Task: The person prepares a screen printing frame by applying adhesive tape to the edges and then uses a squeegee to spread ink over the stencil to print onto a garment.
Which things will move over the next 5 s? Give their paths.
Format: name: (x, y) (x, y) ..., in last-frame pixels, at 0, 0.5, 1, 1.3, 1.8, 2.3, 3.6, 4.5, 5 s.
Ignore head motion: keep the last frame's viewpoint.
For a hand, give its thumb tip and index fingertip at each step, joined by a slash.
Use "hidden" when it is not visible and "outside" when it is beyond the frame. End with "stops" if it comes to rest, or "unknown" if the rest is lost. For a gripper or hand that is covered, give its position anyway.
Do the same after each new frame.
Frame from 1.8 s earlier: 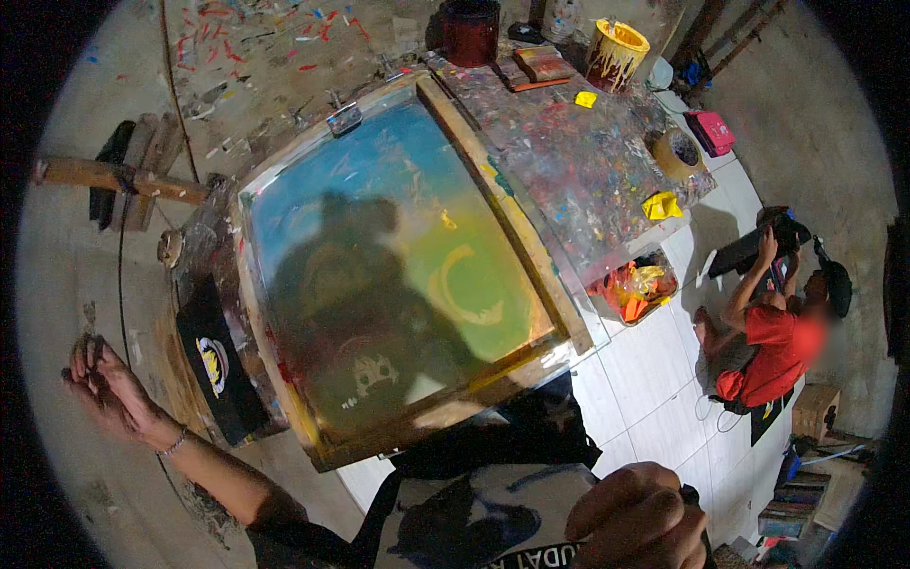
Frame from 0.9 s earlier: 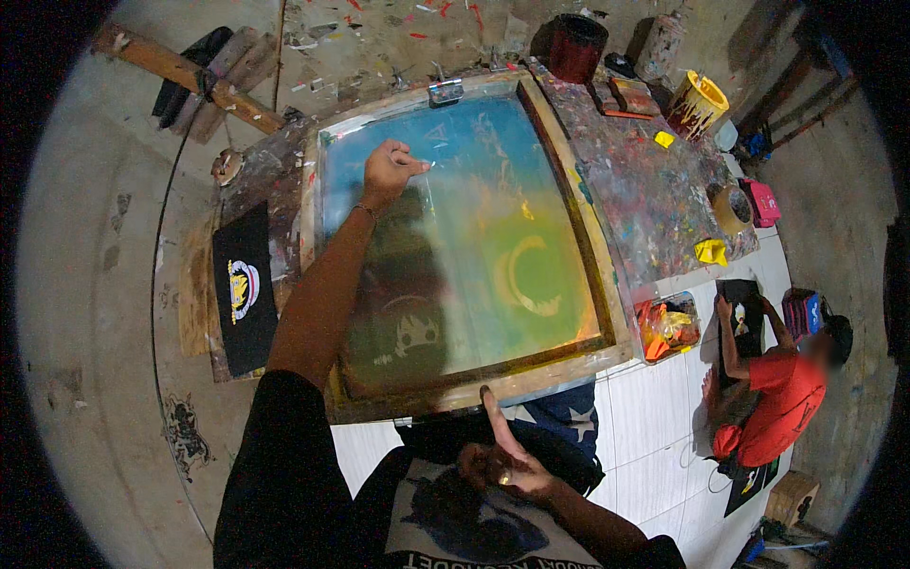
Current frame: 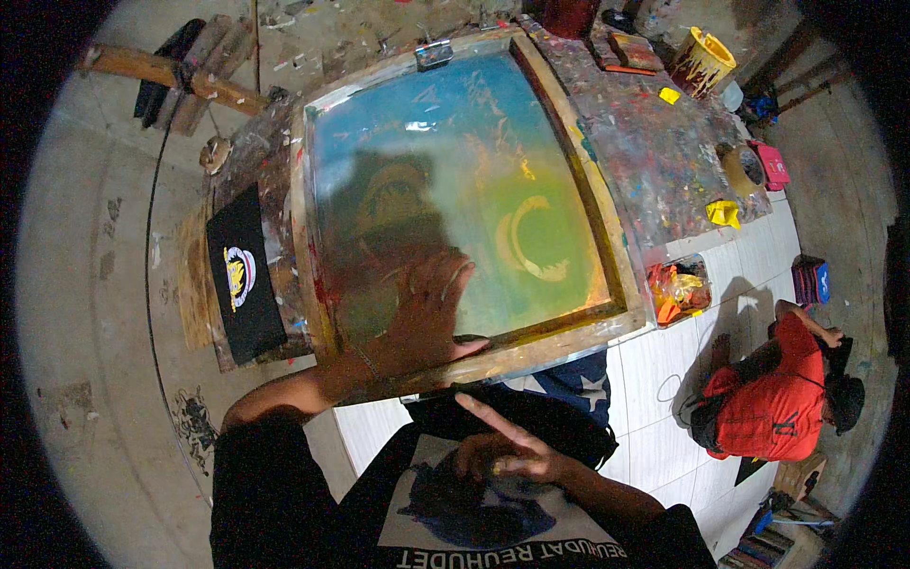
roll of clear brownish packing tape: (742, 168) (742, 168) (750, 167) (657, 378) (589, 424) (582, 425) (621, 396) (735, 429) (706, 193)
left hand: (481, 345)/(469, 266) (479, 443)/(497, 409) (562, 398)/(579, 355) (639, 378)/(627, 311) (585, 413)/(580, 393) (574, 419)/(572, 403) (415, 368)/(402, 358) (113, 453)/(103, 449) (140, 399)/(134, 363)
right hand: (491, 471)/(470, 397) (700, 231)/(710, 214) (729, 146)/(727, 150) (660, 377)/(652, 369) (596, 437)/(590, 420) (589, 431)/(581, 417) (616, 436)/(595, 398) (690, 452)/(681, 422) (717, 200)/(717, 179)

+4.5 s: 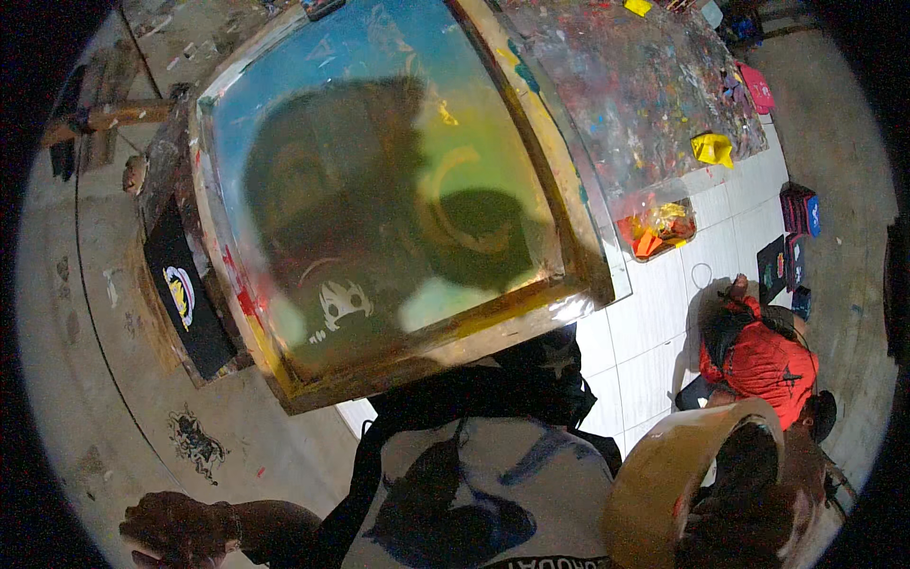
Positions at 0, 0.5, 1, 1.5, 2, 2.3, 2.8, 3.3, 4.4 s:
roll of clear brownish packing tape: (697, 491) (691, 126) (712, 102) stops
left hand: (130, 514)/(122, 516) (123, 483)/(108, 452) (152, 462)/(142, 424) (352, 353)/(349, 352) (406, 337)/(410, 332) (418, 343)/(422, 336) (412, 330)/(406, 309) (458, 326)/(462, 306) (463, 366)/(465, 324)
right hand: (631, 522)/(621, 498) (705, 136)/(704, 111) (635, 419)/(661, 362) (589, 309)/(591, 303) (583, 287)/(558, 276) (588, 294)/(572, 281) (582, 270)/(583, 257) (559, 294)/(533, 272) (543, 323)/(522, 298)

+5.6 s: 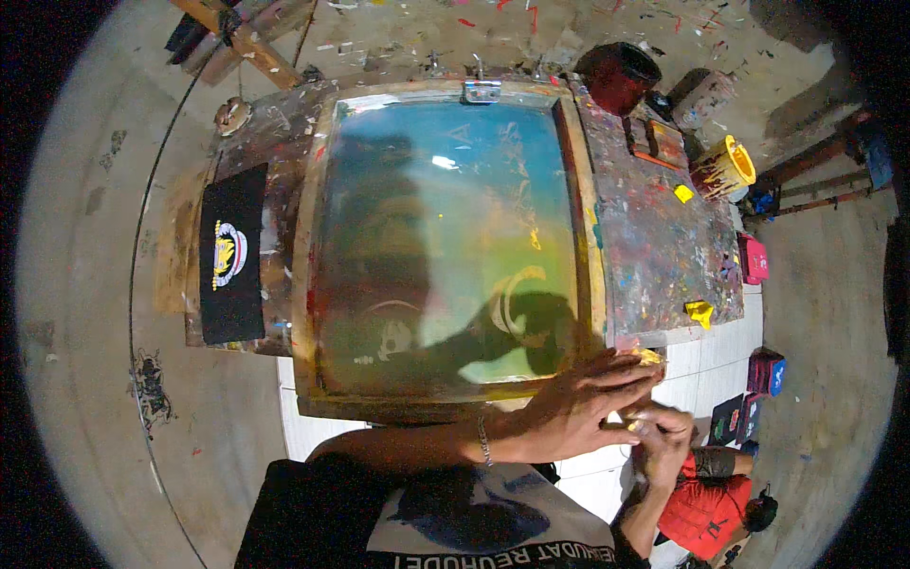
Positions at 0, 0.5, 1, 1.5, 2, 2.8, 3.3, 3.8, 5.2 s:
roll of clear brownish packing tape: (636, 414) (568, 432) (630, 480) (624, 408) (668, 440) (719, 281) (727, 274) stops
left hand: (627, 440)/(652, 380) (503, 303)/(509, 276) (84, 437)/(88, 411) (188, 331)/(203, 294) (95, 394)/(111, 393) (177, 317)/(184, 231) (162, 298)/(184, 258) (321, 270)/(318, 266) (403, 244)/(397, 244)
right hand: (635, 422)/(634, 413) (551, 459)/(599, 390) (623, 524)/(617, 497) (608, 448)/(585, 403) (645, 515)/(636, 491) (716, 279)/(724, 266) (705, 395)/(712, 388) (644, 322)/(640, 319) (581, 254)/(586, 251)

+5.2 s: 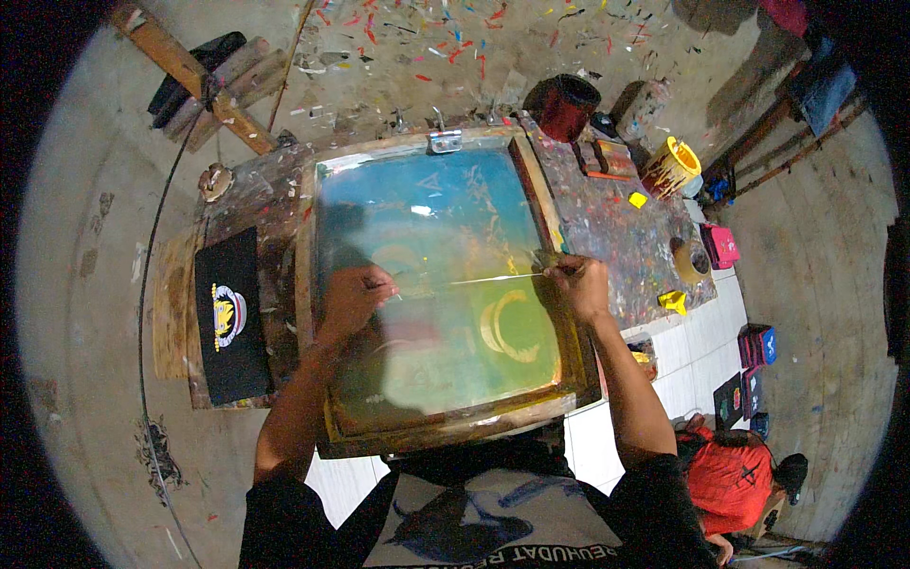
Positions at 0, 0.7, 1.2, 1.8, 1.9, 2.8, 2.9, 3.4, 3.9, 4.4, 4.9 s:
roll of clear brownish packing tape: (691, 259) (691, 259) (691, 259) (691, 259) (691, 259) (676, 261) (680, 264) (696, 263) (649, 379) (624, 392) (607, 456)
left hand: (393, 290)/(387, 291) (410, 286)/(405, 283) (416, 286)/(401, 284) (409, 260)/(395, 259) (451, 271)/(446, 254) (481, 297)/(499, 255) (481, 295)/(498, 253) (515, 277)/(523, 246) (661, 351)/(660, 341) (595, 357)/(607, 349) (399, 320)/(395, 322)
right hand: (554, 273)/(557, 269) (555, 275)/(556, 260) (548, 274)/(557, 252) (551, 254)/(559, 252) (553, 255)/(564, 254) (681, 252)/(686, 249) (678, 249)/(683, 246) (702, 244)/(702, 241) (661, 357)/(659, 344) (591, 420)/(642, 368) (595, 471)/(581, 447)

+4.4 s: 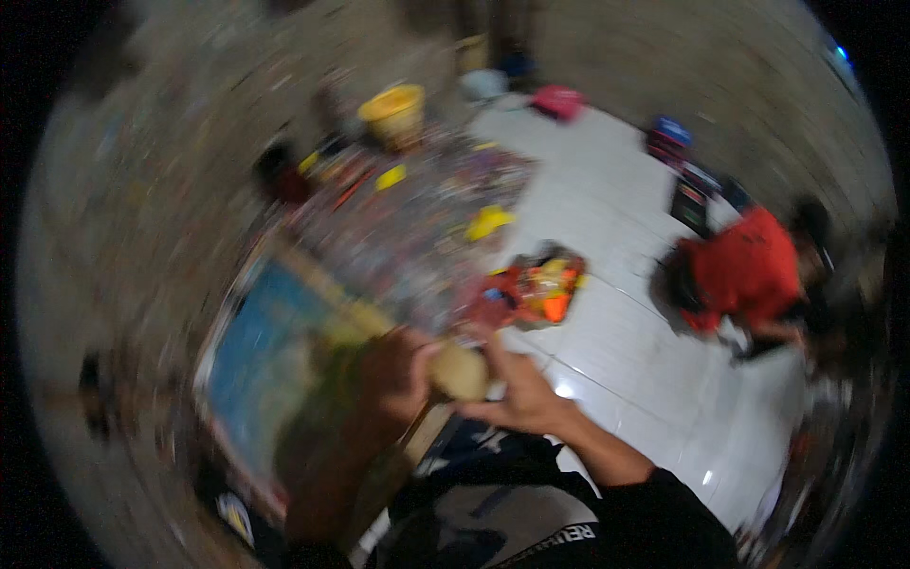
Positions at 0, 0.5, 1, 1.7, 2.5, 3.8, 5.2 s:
roll of clear brownish packing tape: (459, 371) (499, 434) (363, 449) (417, 259) (465, 169) (465, 169) (456, 320)
left hand: (416, 359)/(418, 346) (239, 462)/(237, 465) outside outside (167, 538)/(151, 523) (289, 396)/(280, 398) (414, 327)/(392, 300)
right hand: (457, 415)/(466, 332) (508, 449)/(484, 434) (422, 489)/(382, 465) (438, 259)/(439, 255) (375, 301)/(388, 303) (362, 291)/(352, 277) (429, 307)/(424, 311)

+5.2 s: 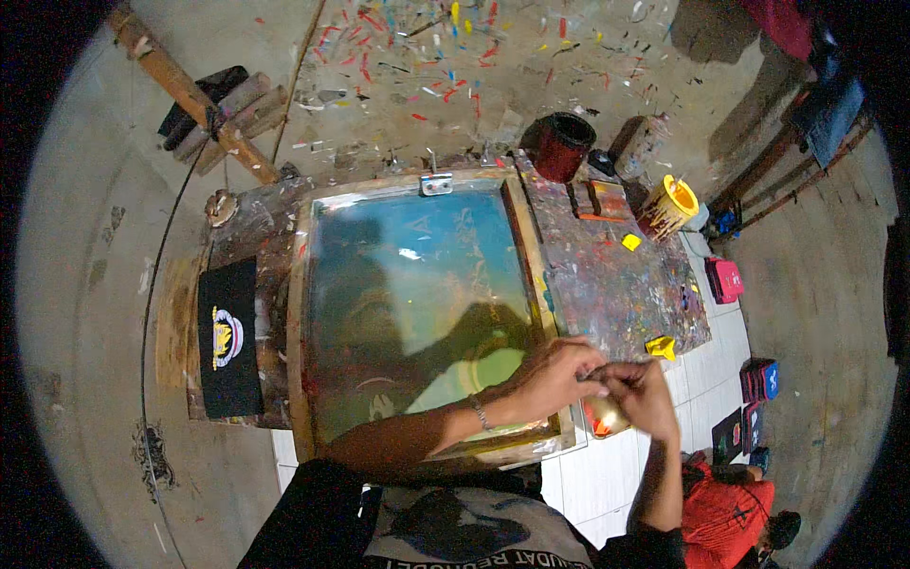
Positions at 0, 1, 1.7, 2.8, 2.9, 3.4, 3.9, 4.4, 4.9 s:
roll of clear brownish packing tape: (603, 398) (589, 449) (681, 363) (678, 303) stops
left hand: (598, 388)/(596, 354) (166, 350)/(166, 353) (66, 412)/(61, 382) (232, 346)/(229, 330) (288, 329)/(284, 321) (369, 292)/(363, 289) (385, 288)/(369, 281) (396, 263)/(383, 248) (415, 270)/(413, 266)
right hand: (604, 377)/(596, 376) (585, 480)/(574, 469) (673, 381)/(669, 391) (579, 390)/(573, 390) (560, 325)/(558, 328) (524, 280)/(530, 257) (501, 290)/(512, 263) (494, 285)/(503, 270) (525, 265)/(521, 255)

